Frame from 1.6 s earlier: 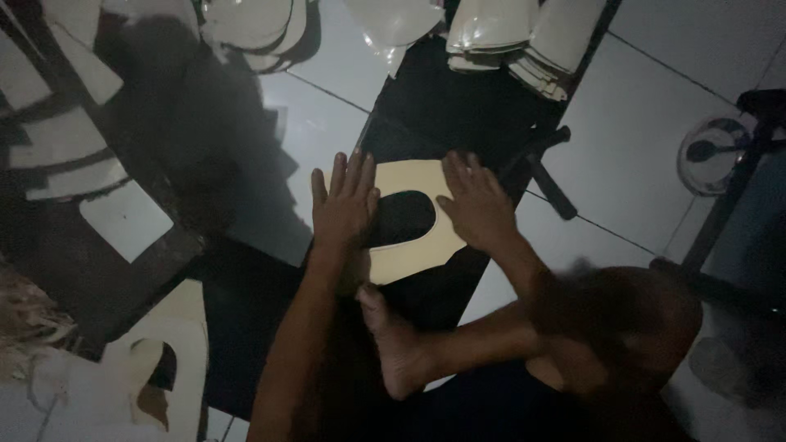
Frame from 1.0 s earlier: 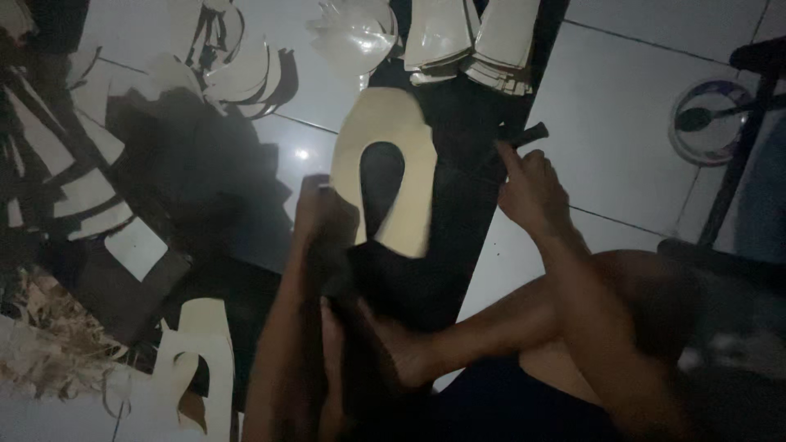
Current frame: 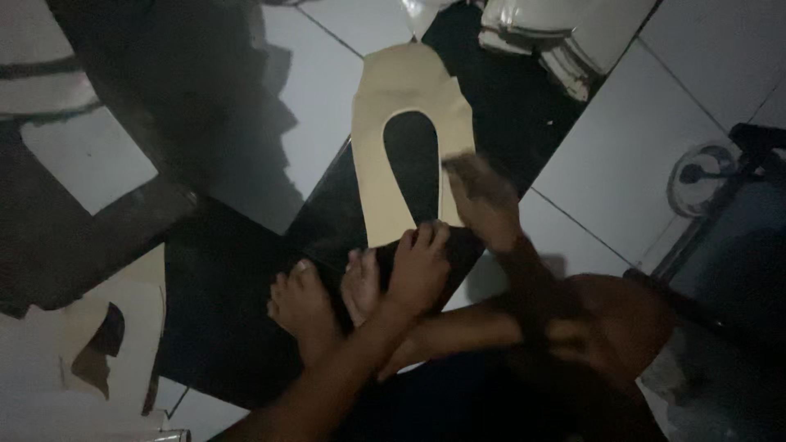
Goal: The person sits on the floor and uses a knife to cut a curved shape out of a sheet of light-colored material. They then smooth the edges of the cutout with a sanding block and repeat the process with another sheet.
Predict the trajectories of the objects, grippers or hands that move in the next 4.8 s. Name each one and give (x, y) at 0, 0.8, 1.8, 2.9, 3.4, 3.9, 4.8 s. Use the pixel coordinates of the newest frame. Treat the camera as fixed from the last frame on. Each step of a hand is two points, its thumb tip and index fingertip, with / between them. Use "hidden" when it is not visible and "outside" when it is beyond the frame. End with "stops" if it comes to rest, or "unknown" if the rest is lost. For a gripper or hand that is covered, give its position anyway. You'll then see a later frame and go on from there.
small dark hammer: (479, 182) (483, 182) (482, 153) (496, 155) (499, 162) (495, 244) (563, 210)
left hand: (440, 256)/(439, 244) (444, 262)/(446, 240) (455, 202)/(452, 173) (457, 204)/(448, 108) (450, 234)/(451, 164) (442, 221)/(435, 186) (446, 206)/(425, 189)
right hand: (449, 175)/(445, 161) (454, 186)/(452, 176) (453, 151)/(445, 136) (468, 152)/(464, 140) (464, 154)/(466, 139) (473, 242)/(471, 219) (526, 201)/(528, 188)

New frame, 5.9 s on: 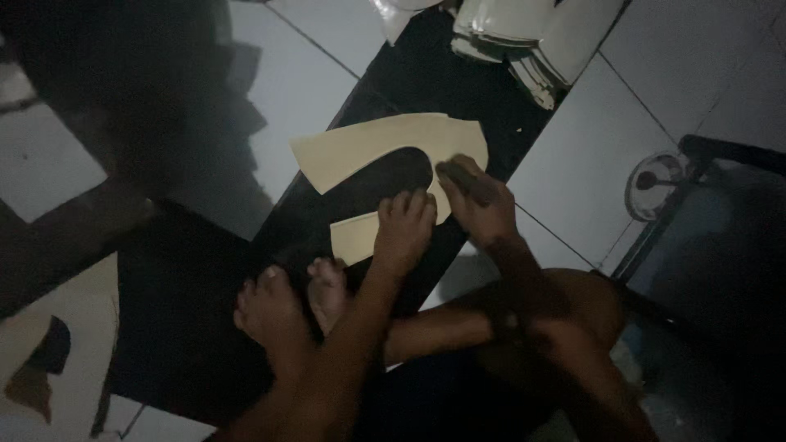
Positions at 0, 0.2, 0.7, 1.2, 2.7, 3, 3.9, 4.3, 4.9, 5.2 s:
tan U-shaped shoe upper piece: (438, 151) (442, 155) (445, 165) (451, 164) (437, 174) (444, 184) (441, 172) (442, 200) (442, 191) (443, 187)
small dark hammer: (470, 184) (467, 204) (457, 225) (494, 184) (487, 203) (480, 218) (460, 206) (464, 147) (395, 68) (405, 78)
left hand: (430, 216)/(432, 195) (431, 217)/(429, 200) (414, 209)/(417, 193) (438, 214)/(442, 192) (415, 211)/(410, 191) (419, 198)/(419, 179) (417, 194)/(415, 175) (425, 204)/(436, 169) (423, 210)/(430, 176) (423, 197)/(429, 168)
right hand: (444, 177)/(442, 167) (442, 195)/(439, 186) (429, 213)/(430, 205) (467, 181)/(466, 173) (469, 200)/(465, 186) (461, 213)/(455, 203) (436, 195)/(437, 188) (436, 145)/(434, 134) (366, 70)/(362, 44) (380, 88)/(377, 71)

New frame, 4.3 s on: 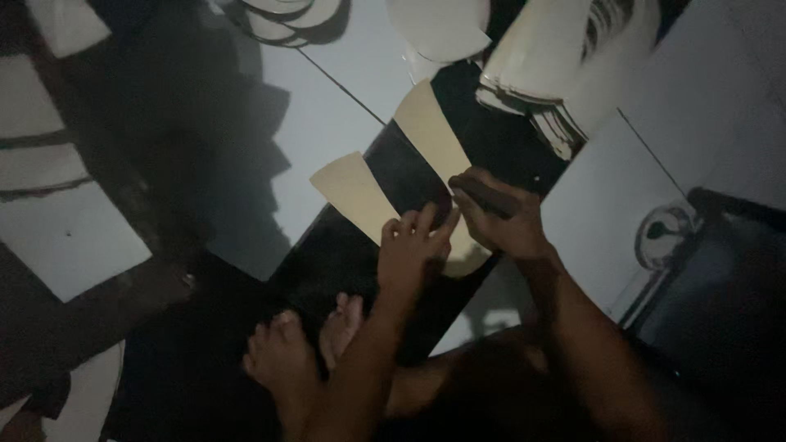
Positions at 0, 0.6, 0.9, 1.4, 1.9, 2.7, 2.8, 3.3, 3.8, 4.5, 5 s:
tan U-shaped shoe upper piece: (459, 239) (460, 228) (463, 226) (463, 221) (457, 220) (479, 251) (481, 258) (474, 263) (683, 201) (659, 5) (674, 14)
small dark hammer: (486, 196) (443, 40) (495, 84) (502, 58) (542, 225) (764, 347) outside outside outside outside (713, 200)
left hand: (442, 241)/(455, 210) (440, 248)/(448, 215) (440, 236)/(448, 209) (438, 239)/(447, 211) (441, 238)/(444, 218) (422, 291)/(431, 270) (423, 289)/(431, 267) (405, 289)/(425, 257) (546, 215)/(556, 186) (568, 60)/(581, 2) (527, 112)/(541, 93)
right hand: (459, 193)/(457, 182) (397, 123)/(394, 98) (407, 136)/(404, 118) (423, 116)/(417, 99) (466, 227)/(463, 211) (513, 238)/(509, 230) (524, 238)/(517, 221) (560, 210)/(556, 199) (573, 201)/(571, 194) (596, 203)/(601, 193) (563, 225)/(560, 202)

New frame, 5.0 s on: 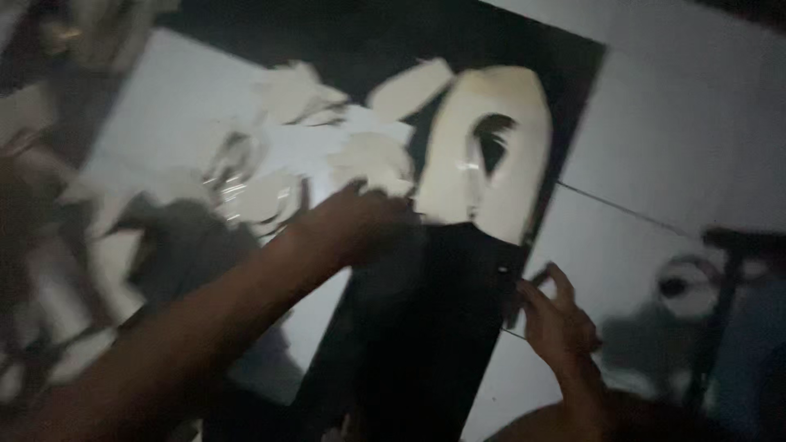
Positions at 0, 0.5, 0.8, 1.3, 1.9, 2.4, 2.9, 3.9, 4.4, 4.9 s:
small dark hammer: (536, 295) (502, 323) (488, 342) (476, 369) stops
pale grey and tan sheet with U-shaped cutout: hidden outside outside outside outside (126, 320) (296, 341) (341, 359) (354, 339) (394, 327)
left hand: (383, 246)/(402, 223) outside outside outside outside outside/(78, 440) (316, 410)/(338, 391) (365, 426)/(374, 404) (371, 396)/(376, 380) (397, 397)/(409, 364)
right hand: (527, 312)/(517, 288) (537, 308)/(543, 280) (524, 321)/(530, 300) (446, 313)/(446, 295) (394, 335)/(388, 317) (244, 415)/(274, 333) (365, 423)/(382, 412) (392, 429)/(400, 401) (437, 390)/(442, 371) (497, 395)/(503, 366)

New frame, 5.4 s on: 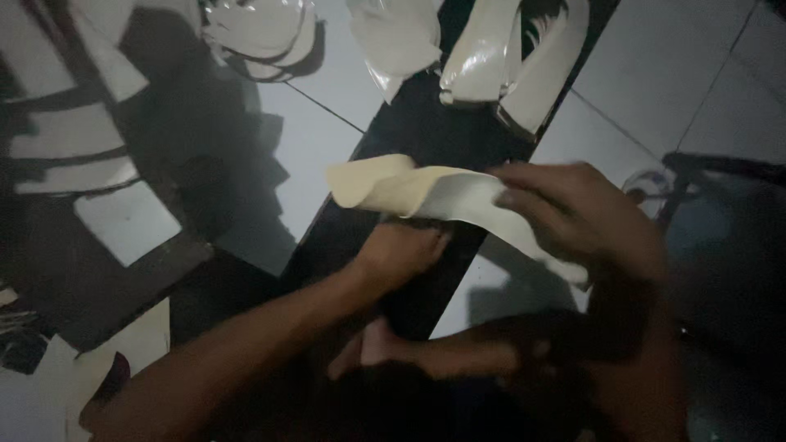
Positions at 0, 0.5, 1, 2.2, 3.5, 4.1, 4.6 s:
small dark hammer: (514, 180) (514, 180) (514, 180) (514, 180) (463, 204) (456, 205) (438, 211)
pale grey and tan sheet with U-shaped cutout: (442, 194) (362, 188) (312, 193) (298, 202) (320, 200) stops
left hand: (442, 244)/(436, 237) (423, 258)/(428, 245) (356, 252)/(371, 222) (392, 236)/(401, 227) (418, 215)/(421, 207) (408, 216)/(412, 211) (401, 219)/(404, 211)
right hand: (500, 203)/(488, 194) (466, 156)/(469, 123) (432, 225)/(429, 212) (435, 239)/(420, 227) (454, 219)/(452, 210) (448, 220)/(448, 208) (442, 229)/(440, 218)

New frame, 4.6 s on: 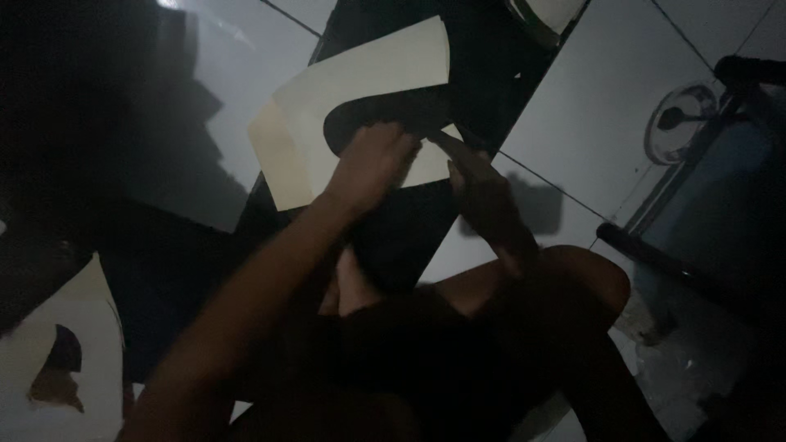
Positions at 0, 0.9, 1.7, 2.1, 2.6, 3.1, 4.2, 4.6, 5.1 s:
small dark hammer: (467, 160) (449, 168) (445, 175) (461, 173) (447, 178) (444, 178) (475, 163) (477, 161) (459, 175)
pale grey and tan sheet with U-shaped cutout: (313, 133) (320, 133) (328, 136) (335, 137) (336, 137) (337, 129) (354, 129) (359, 124) (369, 123)
left hand: (409, 159)/(413, 149) (405, 164)/(404, 156) (402, 170)/(402, 161) (396, 173)/(397, 169) (399, 174)/(399, 166) (390, 176)/(390, 172) (418, 168)/(415, 158) (407, 174)/(414, 166) (411, 176)/(415, 172)
right hand: (454, 171)/(452, 158) (446, 183)/(441, 165) (441, 185)/(444, 178) (446, 183)/(444, 170) (443, 190)/(442, 183) (444, 189)/(437, 174) (461, 169)/(461, 162) (464, 171)/(464, 164) (454, 188)/(448, 165)

